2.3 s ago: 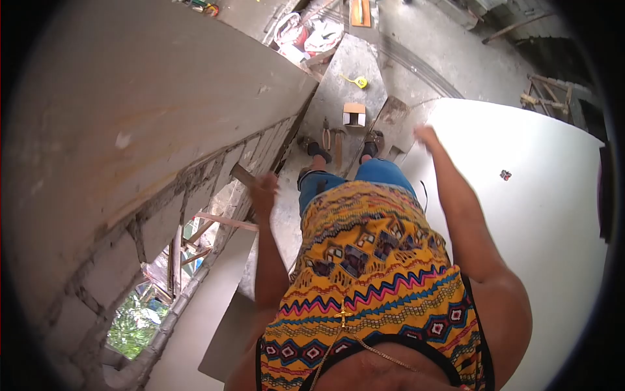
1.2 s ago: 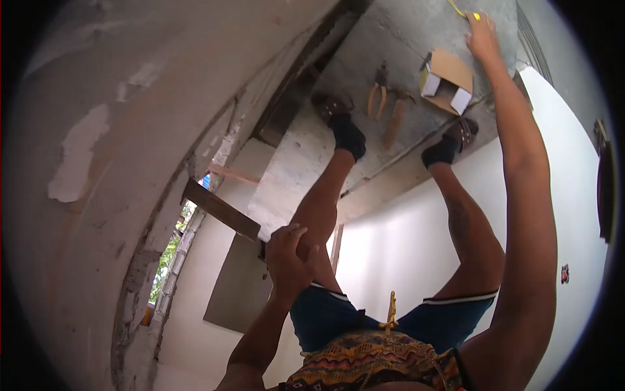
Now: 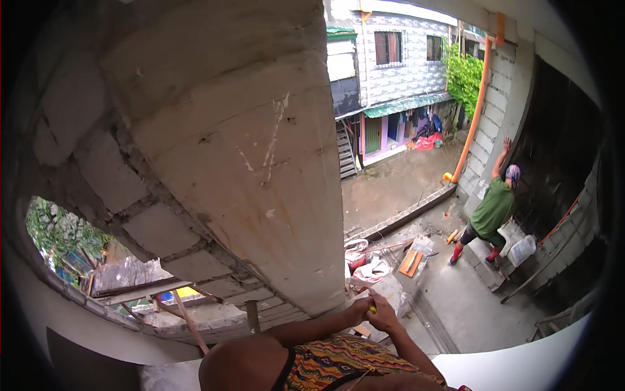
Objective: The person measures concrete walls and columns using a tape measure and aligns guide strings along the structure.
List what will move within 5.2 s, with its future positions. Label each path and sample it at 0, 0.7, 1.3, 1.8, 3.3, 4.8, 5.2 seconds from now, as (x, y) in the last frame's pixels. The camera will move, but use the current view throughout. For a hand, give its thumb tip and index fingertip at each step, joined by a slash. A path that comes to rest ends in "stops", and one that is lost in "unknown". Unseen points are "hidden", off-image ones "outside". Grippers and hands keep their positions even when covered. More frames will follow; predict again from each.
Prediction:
yellow tape measure: (372, 309) (383, 337) (383, 337) (401, 351) (483, 121) hidden hidden
left hand: (375, 297)/(382, 299) (370, 330)/(371, 330) (375, 328)/(370, 329) (348, 310)/(332, 303) (233, 212)/(222, 211) unknown
right hand: (368, 312)/(372, 289) (368, 342)/(371, 322) (386, 341)/(379, 325) (385, 338)/(381, 343) outside/(374, 43) unknown

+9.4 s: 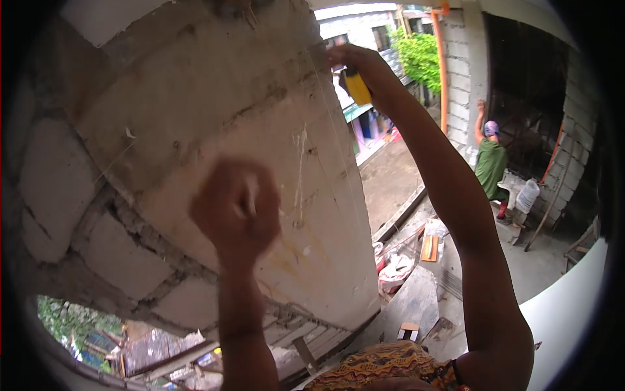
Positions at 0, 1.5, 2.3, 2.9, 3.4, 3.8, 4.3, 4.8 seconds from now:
yellow tape measure: (356, 87) (341, 74) (338, 75) (399, 128) (396, 218) (388, 277) (297, 235) (305, 254)
left hand: (269, 169)/(259, 185) (310, 38)/(303, 36) (315, 42)/(305, 39) (366, 18)/(352, 17) (297, 244)/(298, 244) (300, 237)/(296, 234) (295, 241)/(291, 228) (300, 253)/(293, 241)
right hand: (335, 54)/(329, 58) (319, 49)/(310, 51) (315, 48)/(308, 51) (389, 100)/(376, 103) (410, 330)/(404, 335) (376, 290)/(381, 266) (300, 252)/(282, 202) (301, 269)/(288, 216)

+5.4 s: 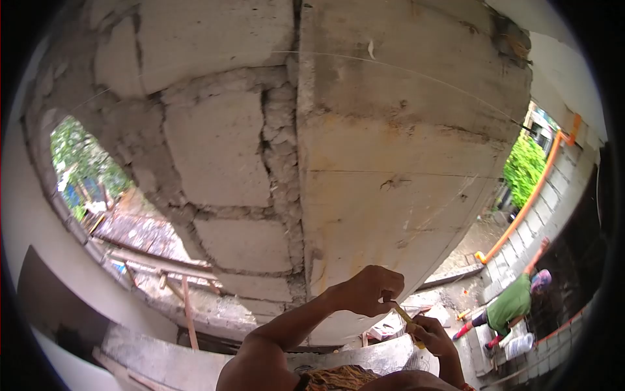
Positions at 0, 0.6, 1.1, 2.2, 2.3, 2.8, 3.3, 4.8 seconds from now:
yellow tape measure: (418, 337) (377, 330) (357, 314) (379, 346) (373, 360) (381, 371) (420, 350) outside
left hand: (392, 304)/(386, 296) (338, 192)/(313, 143) (328, 182)/(311, 139) (353, 233)/(361, 209) (349, 236)/(357, 211) (344, 231)/(354, 205) (332, 205)/(340, 179) (335, 191)/(330, 163)
right hand: (410, 328)/(408, 333) (370, 310)/(367, 325) (351, 297)/(349, 308) (382, 332)/(375, 342) (379, 343)/(372, 354) (384, 355)/(379, 366) (429, 332)/(421, 339) (394, 387)/outside

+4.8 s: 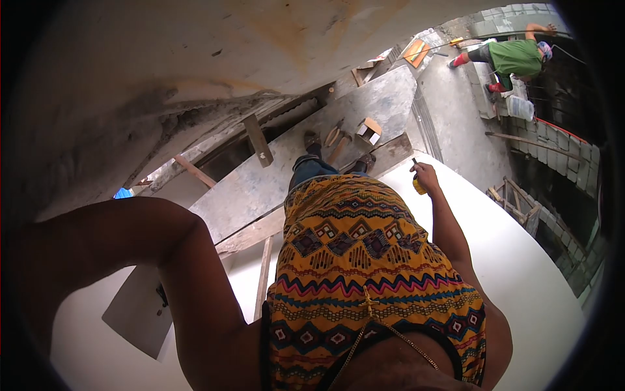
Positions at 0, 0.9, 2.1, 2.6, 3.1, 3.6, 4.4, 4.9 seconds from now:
yellow tape measure: (419, 184) (409, 174) (403, 174) (505, 191) (555, 251) (567, 305) (392, 235) (392, 221)
right hand: (415, 166)/(411, 171) (403, 154)/(401, 160) (397, 161)/(396, 162) (462, 204)/(455, 191) (492, 264)/(503, 246) (520, 308)/(545, 297) (392, 210)/(387, 215) (389, 196)/(387, 205)

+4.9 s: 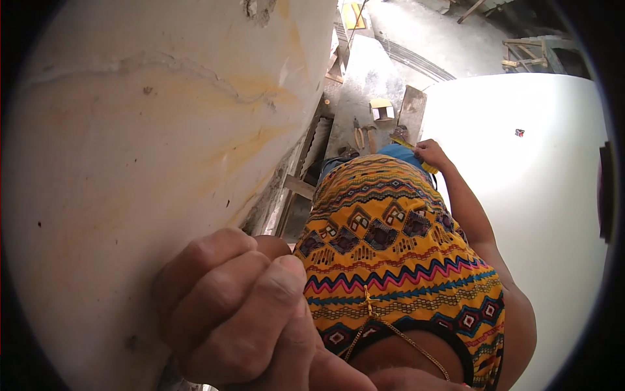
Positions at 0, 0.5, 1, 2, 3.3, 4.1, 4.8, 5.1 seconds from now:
yellow tape measure: (429, 164) (428, 164) (427, 163) (426, 163) (439, 155) (450, 180) (453, 179) (463, 177)
left hand: (356, 308)/(312, 244) (358, 328)/(321, 259) (347, 356)/(318, 274) (330, 350)/(284, 255) (81, 266)/(66, 291) (84, 309)/(79, 321) (63, 307)/(59, 318) (59, 302)/(55, 313)
right hand: (413, 150)/(417, 156) (412, 148)/(416, 155) (411, 147)/(415, 155) (411, 148)/(415, 155) (425, 144)/(428, 150) (436, 166)/(438, 173) (436, 163)/(440, 171) (448, 160)/(452, 169)

